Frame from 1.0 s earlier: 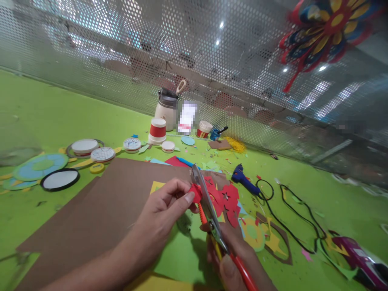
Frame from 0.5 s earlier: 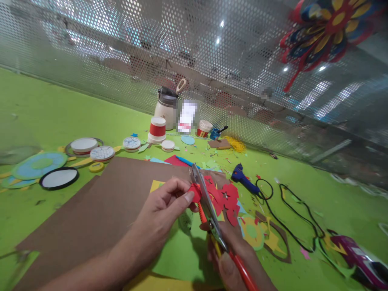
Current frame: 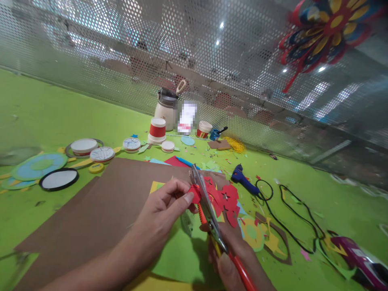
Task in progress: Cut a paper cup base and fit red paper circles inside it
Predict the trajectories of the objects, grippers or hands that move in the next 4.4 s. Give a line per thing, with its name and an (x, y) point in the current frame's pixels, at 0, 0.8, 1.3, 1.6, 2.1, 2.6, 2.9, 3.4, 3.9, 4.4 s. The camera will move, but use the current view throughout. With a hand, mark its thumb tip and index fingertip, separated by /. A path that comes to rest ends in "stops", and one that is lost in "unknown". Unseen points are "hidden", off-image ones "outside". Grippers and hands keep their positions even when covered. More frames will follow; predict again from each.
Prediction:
large scissors with red and yellow handles: (217, 233) (217, 233) (230, 225) (239, 214) (239, 213) (231, 220) (228, 231) (229, 236) (227, 239) (227, 240)
small red paper circle: (195, 194) (194, 194) (197, 198) (211, 224) (214, 228) (203, 204) (199, 199) stops
left hand: (195, 193)/(192, 204) (195, 194)/(193, 204) (203, 198)/(197, 206) (219, 227)/(207, 231) (214, 217)/(213, 234) (204, 203)/(201, 211) (199, 198)/(194, 207) stops

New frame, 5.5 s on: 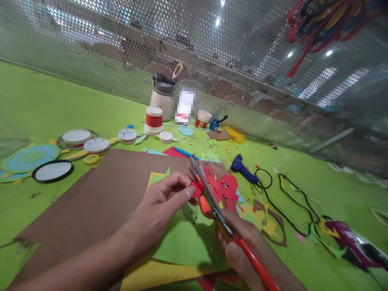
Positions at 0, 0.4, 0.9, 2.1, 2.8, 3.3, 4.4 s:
right hand: (225, 249)/(209, 236) (225, 245)/(208, 229) (224, 248)/(210, 237) (226, 250)/(212, 240) (225, 250)/(219, 245) (226, 251)/(217, 243) (227, 254)/(212, 237)

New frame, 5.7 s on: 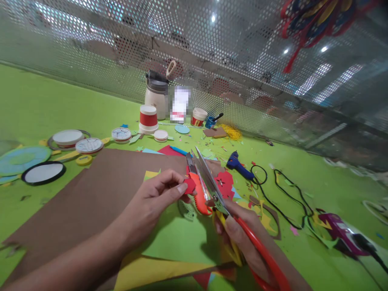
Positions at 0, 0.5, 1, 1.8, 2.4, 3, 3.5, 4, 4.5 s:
large scissors with red and yellow handles: (225, 213) (228, 188) (225, 190) (226, 183) stops
small red paper circle: (190, 186) (192, 184) (192, 185) (203, 198) (203, 203) (205, 205) (207, 202) (204, 200) (204, 206)
left hand: (189, 184)/(189, 192) (189, 185)/(190, 192) (190, 187)/(192, 188) (200, 209)/(204, 188) (197, 213)/(207, 196) (203, 215)/(204, 197) (204, 215)/(203, 196) (198, 203)/(197, 210) (199, 204)/(197, 212)
right hand: (222, 216)/(215, 227) (222, 195)/(223, 180) (228, 189)/(227, 179) (204, 198)/(209, 203) (229, 187)/(213, 207) (210, 209)/(211, 217) (211, 203)/(212, 211) (211, 201)/(209, 211) (212, 200)/(210, 212)

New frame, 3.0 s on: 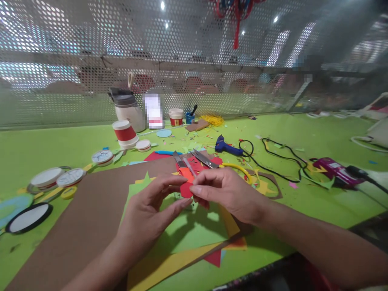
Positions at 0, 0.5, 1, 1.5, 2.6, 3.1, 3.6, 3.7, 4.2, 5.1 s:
left hand: (188, 200)/(185, 183) (190, 200)/(186, 184) (182, 190)/(183, 197) (182, 191)/(183, 199) (170, 182)/(184, 195) (184, 192)/(182, 197) (175, 184)/(184, 197) (176, 184)/(185, 196) (185, 191)/(182, 198) (193, 201)/(190, 186)
right hand: (190, 190)/(195, 198) (191, 185)/(196, 193) (190, 184)/(194, 194) (189, 181)/(195, 195) (187, 196)/(192, 196) (189, 190)/(190, 193) (187, 192)/(190, 192) (187, 192)/(191, 192) (189, 182)/(190, 189) (187, 189)/(193, 195)

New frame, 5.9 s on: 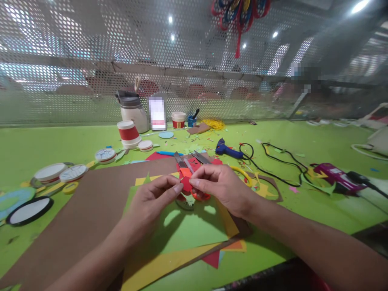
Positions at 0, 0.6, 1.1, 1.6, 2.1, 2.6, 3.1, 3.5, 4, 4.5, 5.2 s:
left hand: (185, 188)/(186, 193) (185, 185)/(187, 191) (183, 185)/(185, 189) (184, 186)/(186, 190) (188, 189)/(185, 185) (184, 183)/(184, 188) (183, 184)/(185, 188) (186, 184)/(187, 186) (184, 184)/(186, 185) (189, 189)/(187, 193) (186, 188)/(185, 194)

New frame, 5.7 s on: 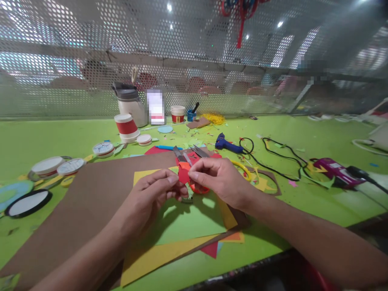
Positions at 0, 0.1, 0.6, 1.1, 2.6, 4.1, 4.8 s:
left hand: (178, 177)/(182, 186) (181, 181)/(182, 189) (180, 181)/(181, 189) (190, 188)/(187, 170) (175, 174)/(181, 184) (183, 179)/(184, 185) (181, 174)/(180, 182)
right hand: (189, 176)/(190, 181) (189, 176)/(190, 181) (188, 177)/(191, 181) (186, 176)/(191, 181) (187, 180)/(190, 184) (186, 174)/(191, 184) (214, 145)/(214, 139)

